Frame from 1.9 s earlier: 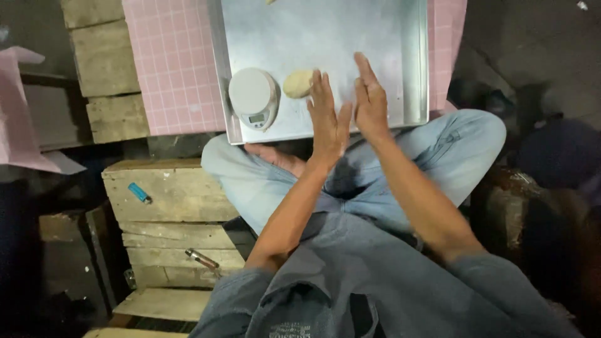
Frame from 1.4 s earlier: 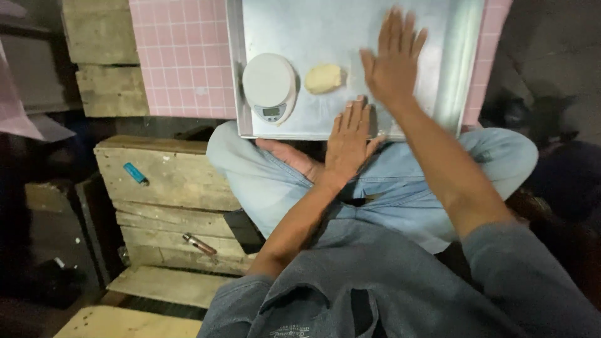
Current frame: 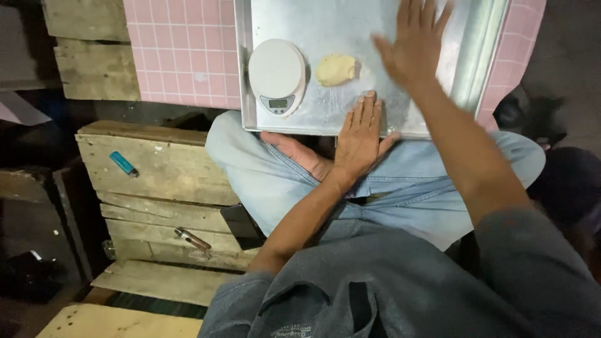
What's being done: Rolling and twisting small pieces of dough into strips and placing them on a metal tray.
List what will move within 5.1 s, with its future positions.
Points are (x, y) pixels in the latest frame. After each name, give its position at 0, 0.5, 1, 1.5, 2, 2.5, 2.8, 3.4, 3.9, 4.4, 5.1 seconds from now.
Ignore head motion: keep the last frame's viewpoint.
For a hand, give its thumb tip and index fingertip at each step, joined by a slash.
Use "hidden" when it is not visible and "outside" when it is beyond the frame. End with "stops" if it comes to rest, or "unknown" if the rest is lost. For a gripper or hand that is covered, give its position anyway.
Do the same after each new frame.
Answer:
small pale dough strip: hidden (417, 25) (413, 33) (410, 41) (406, 48) (410, 40) (405, 57) (408, 59) (411, 62) (416, 73) (380, 93)
left hand: (399, 133)/(377, 99) (426, 78)/(413, 34) (449, 43)/outside (406, 60)/(411, 22) (396, 47)/(396, 40) (399, 71)/(399, 36) (389, 72)/(394, 44) (396, 64)/(399, 30) (385, 88)/(390, 60) (401, 84)/(407, 78) (374, 99)/(377, 95)
right hand: (376, 32)/outside (478, 23)/(530, 5) (473, 39)/(521, 22) (405, 54)/(422, 23) (421, 42)/(421, 38) (402, 64)/(420, 32) (416, 70)/(420, 52) (400, 60)/(413, 30) (412, 94)/(426, 66) (417, 79)/(412, 75) (385, 97)/(384, 93)

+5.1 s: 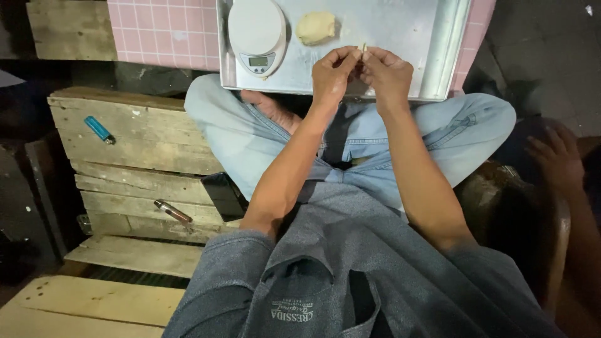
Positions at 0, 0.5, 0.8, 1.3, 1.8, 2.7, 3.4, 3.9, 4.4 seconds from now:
small pale dough strip: (363, 51) (359, 53) (358, 51) (355, 50) (361, 52) (352, 51) (352, 53) stops
left hand: (357, 54)/(360, 53) (348, 65)/(353, 49) (353, 57)/(356, 54) (355, 58)/(356, 57) (355, 55)/(351, 49) (347, 52)/(347, 47) (345, 55)/(344, 44) (346, 56)/(349, 48) (343, 52)/(347, 45)
right hand: (368, 55)/(367, 51) (359, 62)/(360, 57) (364, 57)/(361, 54) (366, 56)/(366, 53) (363, 61)/(362, 52) (357, 63)/(360, 47) (356, 65)/(354, 50) (356, 66)/(355, 47) (354, 70)/(352, 47)

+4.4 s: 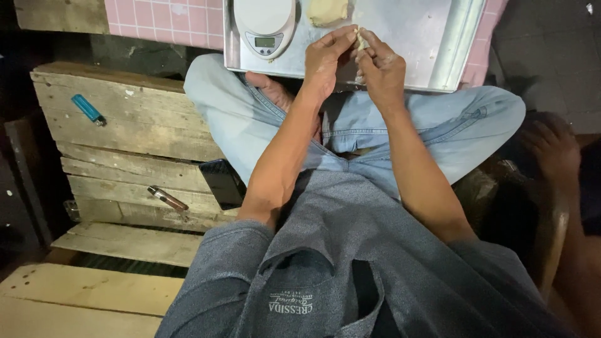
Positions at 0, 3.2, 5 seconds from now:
left hand: (352, 35)/(355, 29) (284, 77)/(278, 60) (196, 129)/(172, 114)
right hand: (362, 56)/(362, 31) outside (370, 24)/(376, 2)

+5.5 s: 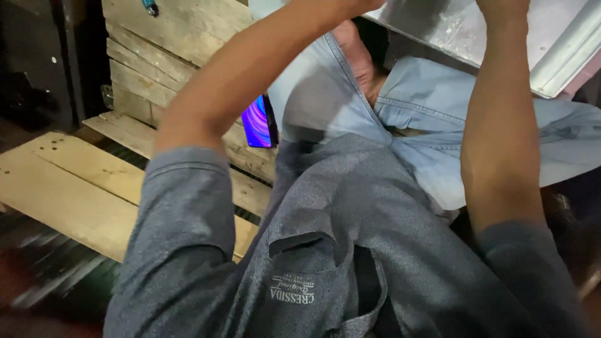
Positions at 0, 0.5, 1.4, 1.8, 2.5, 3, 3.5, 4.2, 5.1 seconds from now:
small pale dough piece: hidden outside outside outside outside outside (446, 1) hidden (448, 8)

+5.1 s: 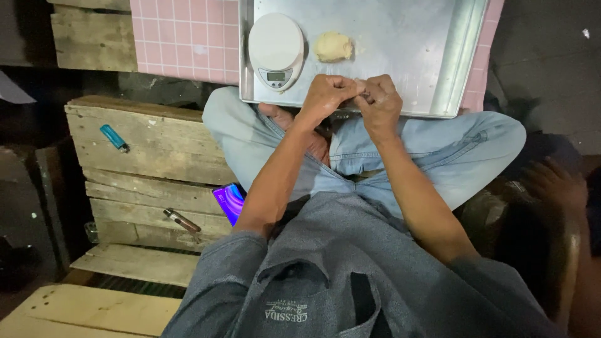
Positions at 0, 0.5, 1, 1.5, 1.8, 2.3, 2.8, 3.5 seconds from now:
left hand: (358, 90)/(356, 94) (358, 84)/(357, 88) (353, 72)/(362, 75) (364, 85)/(355, 58) (379, 113)/(369, 92) (380, 115)/(368, 89) (380, 116)/(367, 87) (383, 111)/(372, 93)
right hand: (355, 94)/(358, 80) (351, 89)/(356, 73) (350, 84)/(347, 43) (382, 78)/(386, 50) (391, 57)/(405, 29) outside (370, 43)/(396, 12) outside

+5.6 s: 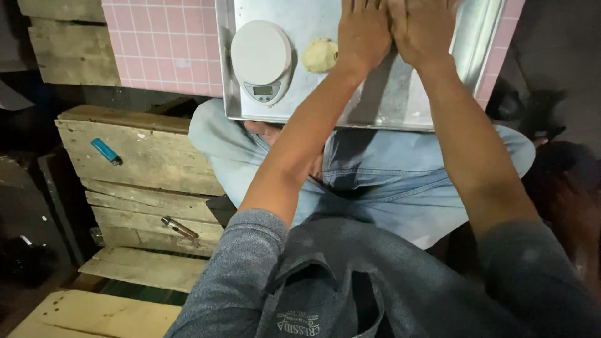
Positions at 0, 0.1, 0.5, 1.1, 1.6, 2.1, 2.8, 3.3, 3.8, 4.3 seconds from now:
small pale dough piece: hidden hidden (392, 14) (394, 56) (392, 93) (379, 109) (372, 110) (374, 107) (368, 107) (369, 105)
left hand: (387, 19)/(383, 4) (392, 25)/outside (389, 64)/(369, 17) (371, 58)/(374, 44) (386, 104)/(387, 102) (368, 112)/(374, 114) (362, 113)/(368, 117) (370, 115)/(374, 108) (362, 114)/(357, 97) (370, 113)/(370, 108)

